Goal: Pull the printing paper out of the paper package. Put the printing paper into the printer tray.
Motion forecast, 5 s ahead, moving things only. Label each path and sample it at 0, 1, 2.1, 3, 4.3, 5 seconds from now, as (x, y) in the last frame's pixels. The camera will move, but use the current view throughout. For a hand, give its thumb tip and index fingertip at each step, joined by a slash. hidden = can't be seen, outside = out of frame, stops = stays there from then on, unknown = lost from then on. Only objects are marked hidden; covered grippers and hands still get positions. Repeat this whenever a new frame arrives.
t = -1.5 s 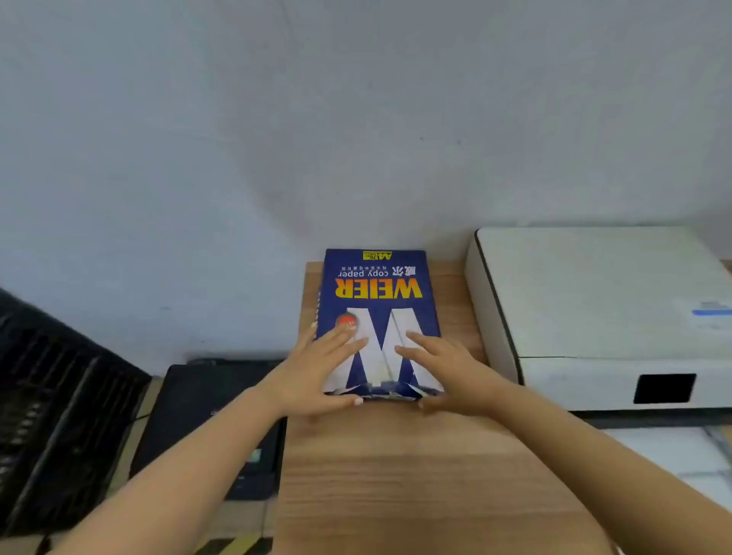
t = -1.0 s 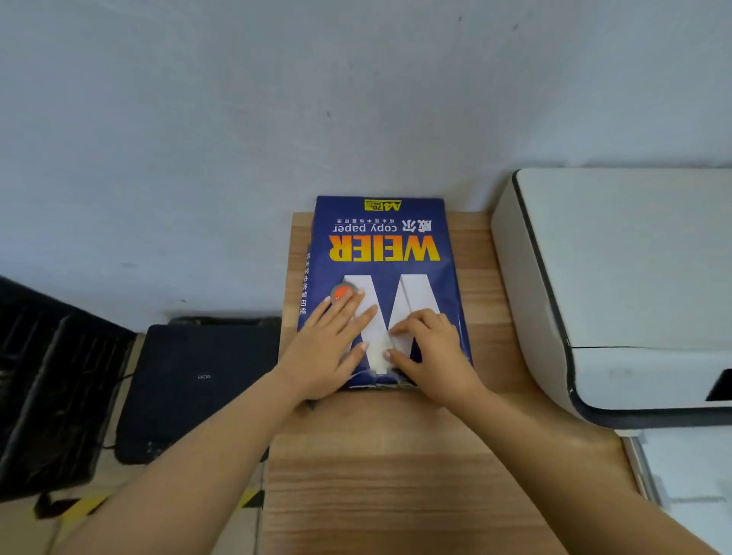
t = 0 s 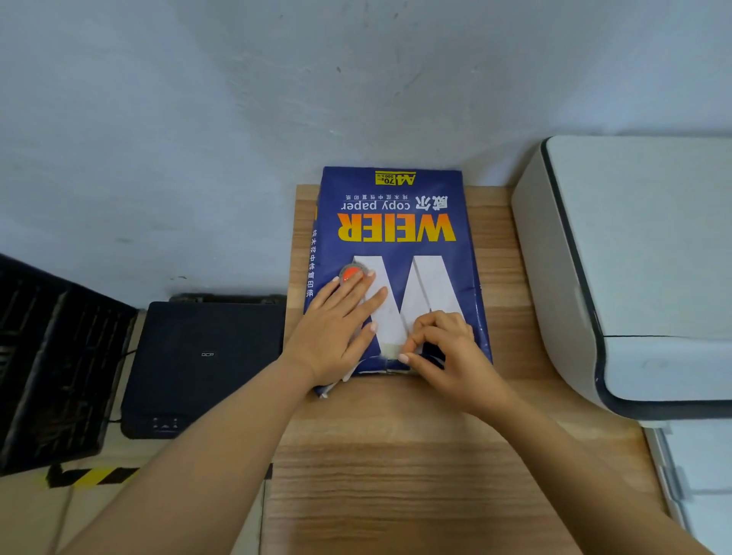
blue copy paper package: (396, 267) (392, 273) (389, 265) (392, 265) (340, 239) (340, 239)
white printing paper: hidden hidden (396, 361) (400, 389) (456, 552) outside
left hand: (375, 320)/(383, 282) (399, 389)/(385, 290) (388, 337)/(394, 312) (408, 406)/(409, 357) outside outside/(351, 518)
right hand: (400, 357)/(401, 357) (439, 392)/(432, 363) (436, 371)/(433, 367) (451, 392)/(445, 384) (529, 505)/(507, 490) (614, 550)/(592, 530)

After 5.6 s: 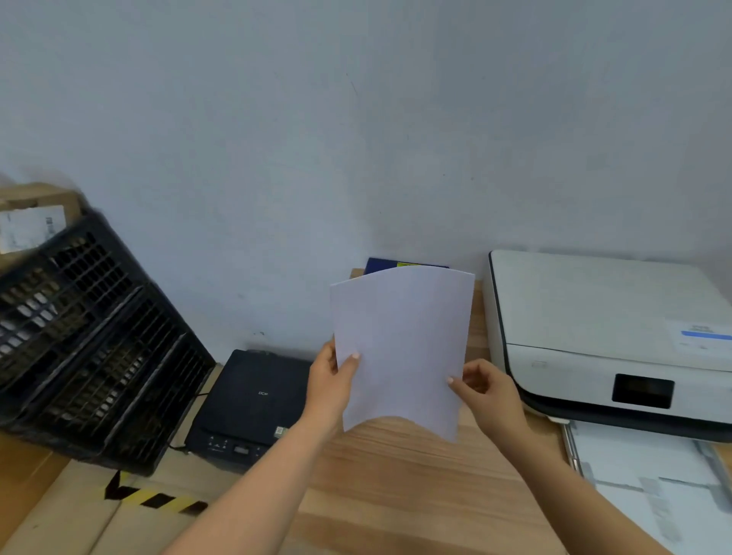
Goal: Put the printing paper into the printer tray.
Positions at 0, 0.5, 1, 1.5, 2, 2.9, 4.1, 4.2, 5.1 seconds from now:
white printing paper: (401, 347) (407, 352) (407, 322) (437, 311) (577, 375) (714, 482) outside outside (700, 551)
left hand: (356, 354)/(353, 339) (348, 366)/(351, 349) (346, 327)/(353, 327) (379, 297)/(379, 264) (498, 364)/(487, 324) (625, 452)/(608, 402) outside/(628, 541) outside/(623, 534) (615, 522)/(599, 492)
right hand: (448, 380)/(456, 384) (452, 378)/(448, 382) (461, 344)/(454, 340) (502, 323)/(503, 307) (660, 386)/(655, 361) outside outside outside outside

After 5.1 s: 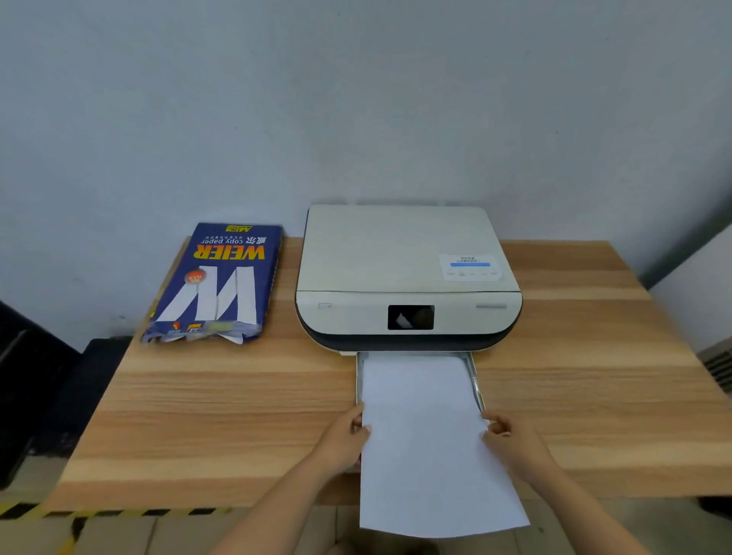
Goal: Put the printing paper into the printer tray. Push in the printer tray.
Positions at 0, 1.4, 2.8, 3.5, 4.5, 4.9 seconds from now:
white printing paper: (429, 436) (425, 417) (424, 408) (423, 400) stops
left hand: (371, 427)/(371, 406) (359, 434)/(360, 399) (393, 471)/(360, 406) (387, 458)/(362, 401) (386, 427)/(356, 392) (396, 455)/(354, 394)
right hand: (487, 437)/(483, 416) (485, 423)/(489, 400) (462, 472)/(474, 409) (458, 457)/(464, 409) (451, 423)/(479, 388) (450, 450)/(482, 385)

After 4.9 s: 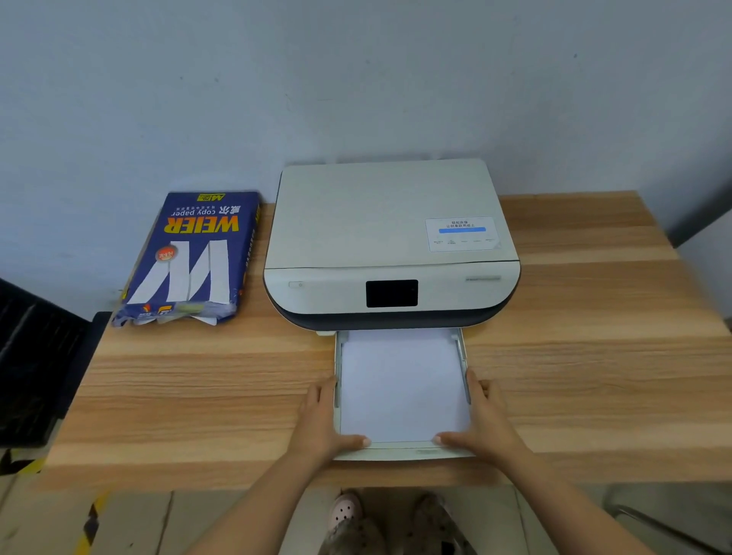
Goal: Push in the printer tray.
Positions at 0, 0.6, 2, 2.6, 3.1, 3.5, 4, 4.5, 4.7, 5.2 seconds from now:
white printing paper: (403, 382) (402, 383) (404, 382) (404, 382) (404, 382) (403, 381) (400, 371) (400, 366) (399, 359) (400, 354)
printer paper tray: (403, 392) (403, 392) (403, 392) (403, 392) (403, 393) (404, 389) (400, 378) (400, 371) (399, 364) (400, 358)
left hand: (372, 441)/(333, 375) (363, 415)/(336, 373) (342, 377)/(336, 358) (360, 407)/(340, 364) (373, 468)/(336, 377) (371, 455)/(335, 373) (367, 427)/(338, 366) (356, 416)/(342, 369) (355, 399)/(342, 356) (351, 387)/(338, 354)
right hand: (430, 435)/(471, 364) (444, 407)/(468, 371) (472, 370)/(468, 367) (467, 371)/(467, 368) (441, 445)/(470, 386) (440, 456)/(471, 375) (433, 428)/(459, 365) (443, 413)/(448, 376) (441, 398)/(447, 362) (447, 388)/(454, 358)

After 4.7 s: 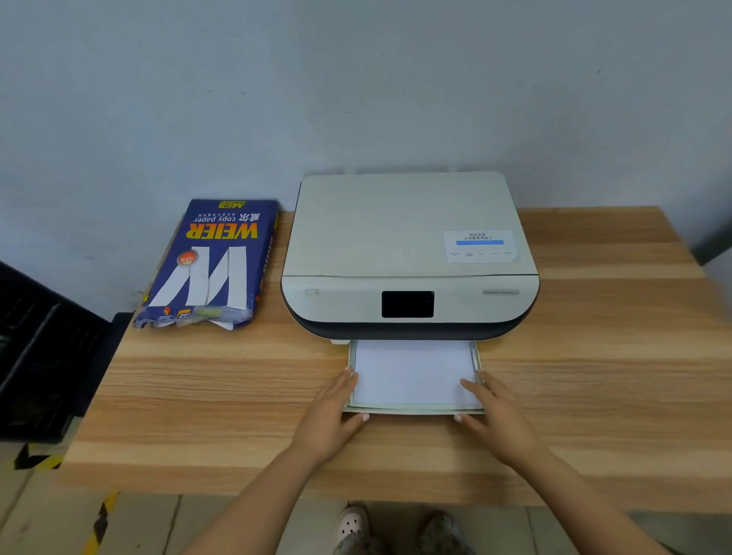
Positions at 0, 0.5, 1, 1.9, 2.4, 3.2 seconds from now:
white printing paper: (413, 371) (414, 366) (413, 359) (411, 350) (411, 347) hidden
printer paper tray: (413, 377) (414, 370) (413, 363) (410, 355) (410, 351) hidden
left hand: (369, 410)/(356, 365) (364, 397)/(352, 364) (366, 380)/(355, 352) (385, 398)/(367, 356) (394, 382)/(365, 345) (375, 390)/(390, 370)
right hand: (456, 412)/(462, 376) (462, 403)/(470, 372) (453, 386)/(465, 360) (436, 392)/(451, 357) (429, 380)/(430, 374) (427, 362)/(436, 346)

